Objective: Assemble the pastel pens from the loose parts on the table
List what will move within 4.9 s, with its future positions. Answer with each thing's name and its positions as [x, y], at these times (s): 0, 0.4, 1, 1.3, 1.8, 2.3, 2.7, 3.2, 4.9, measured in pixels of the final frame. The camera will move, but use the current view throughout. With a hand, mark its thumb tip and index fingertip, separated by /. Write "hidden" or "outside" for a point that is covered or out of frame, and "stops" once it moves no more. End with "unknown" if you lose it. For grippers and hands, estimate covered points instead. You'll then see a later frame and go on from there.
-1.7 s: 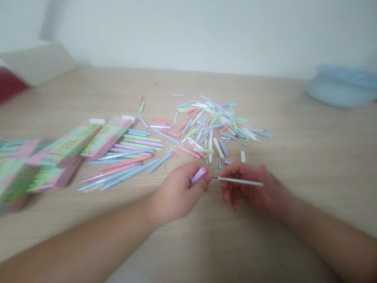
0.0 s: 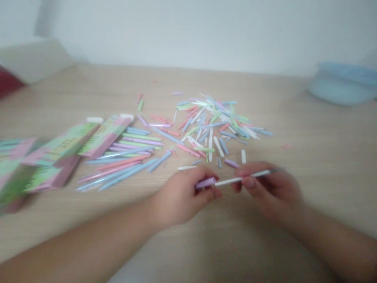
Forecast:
purple pen barrel: [205, 183] [207, 187] [198, 176] hidden hidden hidden hidden [202, 191] hidden
white ink refill: [242, 178] [242, 179] [209, 165] [212, 169] [221, 182] [221, 192] [221, 193] [226, 186] [230, 186]
purple pen grip section: [232, 164] [232, 164] [234, 165] [230, 162] [257, 184] [255, 195] [250, 197] [299, 160] hidden
left hand: [218, 192]/[216, 185] [215, 190]/[214, 197] [211, 178]/[202, 191] [203, 172]/[188, 193] [211, 184]/[196, 201] [210, 186]/[199, 204] [215, 191]/[200, 206] [216, 187]/[199, 202] [218, 188]/[200, 203]
right hand: [242, 178]/[239, 178] [239, 179]/[238, 182] [228, 166]/[226, 157] [228, 163]/[227, 163] [235, 190]/[232, 172] [228, 196]/[229, 196] [226, 197]/[228, 199] [271, 167]/[274, 161] unknown

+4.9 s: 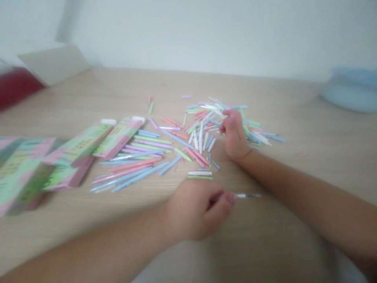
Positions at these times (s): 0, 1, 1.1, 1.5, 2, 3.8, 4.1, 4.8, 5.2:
purple pen barrel: hidden [216, 193] [217, 194] [226, 198] [231, 199] [230, 202] [233, 204] [223, 190] [217, 172]
white ink refill: [246, 196] [233, 192] [232, 193] hidden hidden hidden hidden hidden hidden
purple pen grip section: hidden [254, 192] [249, 194] [240, 200] [238, 199] [245, 205] [245, 205] [243, 192] [239, 188]
left hand: [233, 196]/[213, 211] [224, 193]/[209, 202] [224, 193]/[209, 202] [226, 203]/[222, 203] [222, 202]/[222, 206] [224, 206]/[224, 206] [222, 209]/[223, 211] [227, 186]/[230, 185] [205, 160]/[221, 162]

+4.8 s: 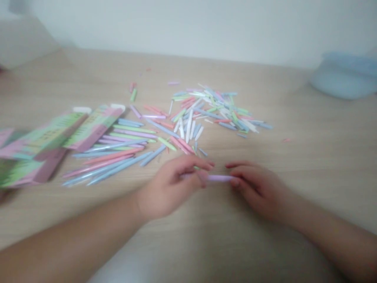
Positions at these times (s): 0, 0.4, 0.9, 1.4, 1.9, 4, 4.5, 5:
purple pen barrel: [205, 178] [200, 160] [200, 161] [201, 164] [195, 157] hidden hidden hidden
left hand: [208, 173]/[213, 173] [188, 148]/[204, 149] [188, 148]/[211, 151] [191, 152]/[210, 157] [183, 144]/[202, 150] unknown
right hand: [232, 181]/[230, 187] [228, 182]/[233, 194] [227, 181]/[233, 195] [228, 185]/[230, 196] [234, 192]/[220, 181] [169, 126]/[166, 124] unknown

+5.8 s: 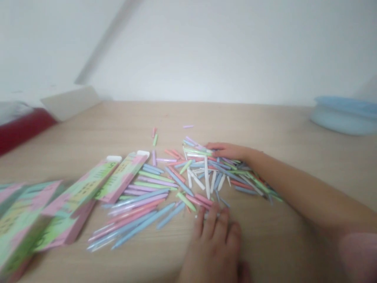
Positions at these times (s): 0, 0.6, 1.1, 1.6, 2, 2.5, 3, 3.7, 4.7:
pile of pastel pen parts: [221, 171] [228, 184] [228, 184] [218, 188] [213, 188] [213, 188] [213, 188] [214, 190] [216, 189]
left hand: [252, 270]/[239, 225] [249, 266]/[241, 223] outside outside outside/[257, 257] [247, 267]/[255, 257] [249, 267]/[254, 257] outside/[256, 256] outside/[255, 257]
right hand: [211, 157]/[202, 152] [233, 154]/[224, 142] [305, 206]/[303, 180] [233, 177]/[229, 161] [243, 159]/[243, 147] [242, 135]/[244, 134] [234, 139]/[228, 139] [229, 166]/[217, 160] [234, 167]/[230, 168]

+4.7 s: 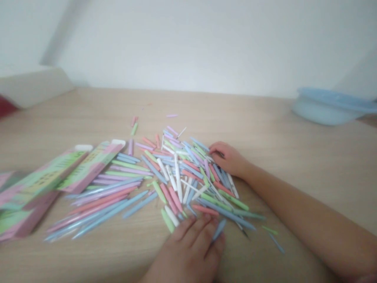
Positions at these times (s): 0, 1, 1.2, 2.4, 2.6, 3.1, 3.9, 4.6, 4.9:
small pink pen part: hidden hidden hidden [218, 150] [219, 149] [223, 224] [216, 232] [211, 229] [210, 230]
left hand: [218, 269]/[222, 236] [217, 254]/[221, 236] [218, 255]/[222, 236] outside/[224, 236] outside/[226, 238] [225, 271]/[224, 244] [207, 242]/[219, 231] [202, 235]/[216, 231] [201, 232]/[214, 230]
right hand: [213, 155]/[209, 156] [209, 154]/[207, 152] [209, 153]/[208, 155] [218, 157]/[221, 162] [220, 152]/[221, 156] [221, 226]/[220, 231] [208, 242]/[207, 236] [219, 237]/[211, 238] [217, 234]/[210, 233]

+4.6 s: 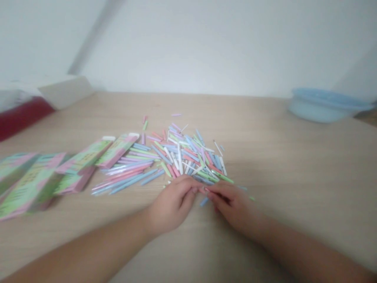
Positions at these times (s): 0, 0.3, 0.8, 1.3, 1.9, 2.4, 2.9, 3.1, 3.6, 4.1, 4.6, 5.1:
small pink pen part: [203, 189] [202, 191] [202, 192] [203, 193] [203, 193] [203, 195] [203, 196] [203, 196] [204, 195] [205, 195] [205, 196] [208, 201]
left hand: [196, 191]/[205, 189] [195, 190]/[205, 190] [195, 191]/[203, 192] [194, 193]/[203, 193] [194, 193]/[204, 193] [194, 194]/[204, 195] [195, 195]/[204, 196] [196, 195]/[204, 196] [197, 194]/[205, 195] [196, 194]/[204, 194] [197, 194]/[205, 195] [198, 198]/[204, 194]
right hand: [207, 194]/[203, 197] [207, 193]/[202, 195] [206, 195]/[201, 198] [206, 195]/[203, 198] [208, 199]/[209, 203] [209, 202]/[209, 205] [209, 200]/[211, 206] [209, 200]/[212, 206] [208, 199]/[212, 206] [210, 198]/[213, 204] [209, 199]/[212, 204] [207, 210]/[208, 206]

